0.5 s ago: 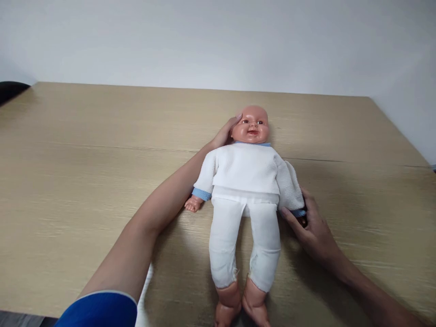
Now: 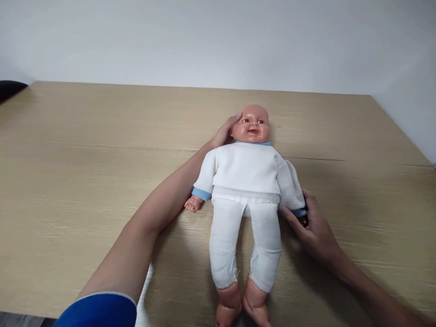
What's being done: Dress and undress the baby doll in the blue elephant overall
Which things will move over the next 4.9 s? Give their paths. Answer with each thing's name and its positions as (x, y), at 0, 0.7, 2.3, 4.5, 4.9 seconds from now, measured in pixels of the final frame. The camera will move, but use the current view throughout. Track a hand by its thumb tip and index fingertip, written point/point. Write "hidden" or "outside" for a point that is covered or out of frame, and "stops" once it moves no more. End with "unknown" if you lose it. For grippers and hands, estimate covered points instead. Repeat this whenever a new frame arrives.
blue elephant overall: hidden hidden hidden (281, 322) outside
left hand: (238, 109)/(253, 114) (239, 108)/(254, 113) (244, 109)/(254, 122) (255, 299)/(255, 280) outside/(251, 325)
right hand: (281, 207)/(290, 186) (281, 207)/(290, 187) (279, 203)/(287, 182) (305, 317)/(286, 294) outside

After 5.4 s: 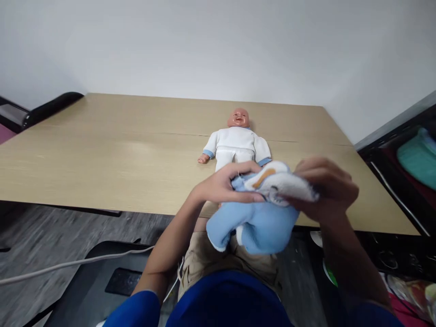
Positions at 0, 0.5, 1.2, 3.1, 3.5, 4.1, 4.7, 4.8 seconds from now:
blue elephant overall: (262, 207) (247, 148) (256, 120) (247, 129) (250, 153) (242, 190) (239, 186) (239, 181)
left hand: (261, 211)/(263, 184) (250, 115)/(246, 116) (248, 102)/(246, 109) (235, 139)/(223, 132) (235, 157)/(234, 148) (228, 191)/(224, 186) (226, 181)/(220, 179) (226, 175)/(221, 173)
right hand: (273, 196)/(286, 184) (305, 86)/(292, 100) (260, 128)/(256, 118) unknown

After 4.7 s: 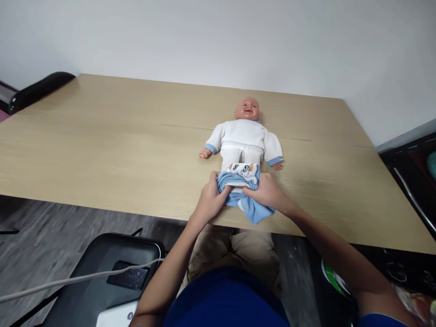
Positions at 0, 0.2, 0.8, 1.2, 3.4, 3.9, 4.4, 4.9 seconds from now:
blue elephant overall: (245, 190) (245, 183) (240, 187) (238, 191) (250, 177) (250, 177) (250, 175) (250, 173)
left hand: (230, 184)/(224, 181) (231, 177)/(225, 173) (228, 183)/(220, 181) (224, 188)/(220, 184) (261, 162)/(259, 160) (259, 170)/(260, 171) (258, 170)/(260, 172) (252, 174)/(247, 172)

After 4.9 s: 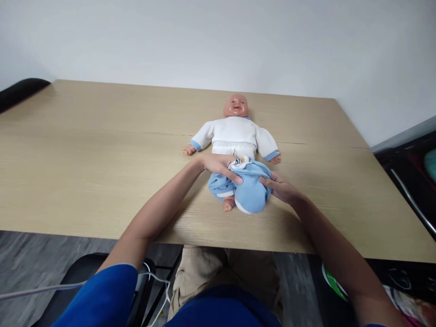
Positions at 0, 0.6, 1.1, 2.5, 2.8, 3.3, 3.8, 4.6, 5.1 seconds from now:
blue elephant overall: (242, 184) (241, 184) (247, 180) (249, 189) (250, 198) (249, 201) (251, 198) (249, 186) (250, 186)
left hand: (243, 188)/(238, 184) (235, 196)/(237, 188) (250, 182)/(248, 180) (252, 190)/(254, 184) (247, 198)/(253, 190) (240, 196)/(248, 181) (247, 201)/(254, 181) (241, 195)/(252, 170) (242, 192)/(248, 175)
right hand: (256, 179)/(251, 180) (259, 178)/(247, 174) (263, 182)/(253, 173) (256, 188)/(255, 185) (251, 205)/(251, 199) (251, 210)/(254, 205) (258, 209)/(263, 196) (260, 194)/(268, 175) (261, 191)/(263, 177)

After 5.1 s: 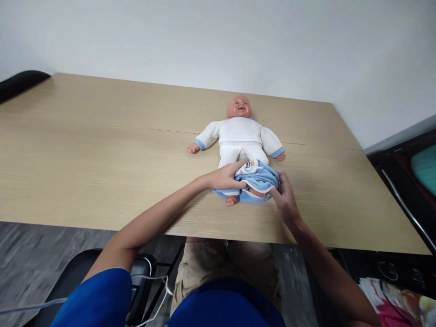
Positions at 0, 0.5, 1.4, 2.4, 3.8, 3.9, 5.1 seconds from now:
blue elephant overall: (253, 182) (253, 181) (252, 177) (243, 176) (240, 171) (239, 171) (237, 168)
left hand: (246, 187)/(251, 172) (246, 193)/(248, 176) (247, 191)/(252, 176) (228, 167)/(221, 166) (226, 150)/(222, 150) (225, 149)/(220, 150) (228, 138)/(220, 143)
right hand: (264, 187)/(266, 174) (265, 183)/(264, 172) (260, 183)/(262, 178) (262, 166)/(263, 165) (254, 155)/(258, 156) (255, 153)/(259, 158) (253, 144)/(257, 151)

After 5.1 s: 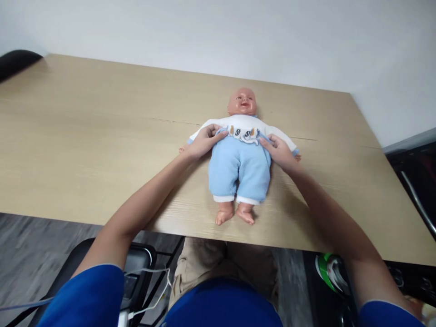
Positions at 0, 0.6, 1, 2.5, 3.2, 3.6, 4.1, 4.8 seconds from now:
left hand: (231, 131)/(223, 136) (216, 147)/(215, 145) (219, 136)/(215, 142) (216, 131)/(214, 136) (220, 133)/(216, 136) (218, 131)/(214, 137) (214, 129)/(210, 132) (213, 131)/(211, 134)
right hand: (259, 138)/(263, 146) (262, 160)/(259, 154) (269, 143)/(260, 144) (269, 140)/(253, 142) (269, 138)/(263, 137) (269, 142)/(269, 152) (261, 118)/(266, 127) (211, 130)/(203, 130)

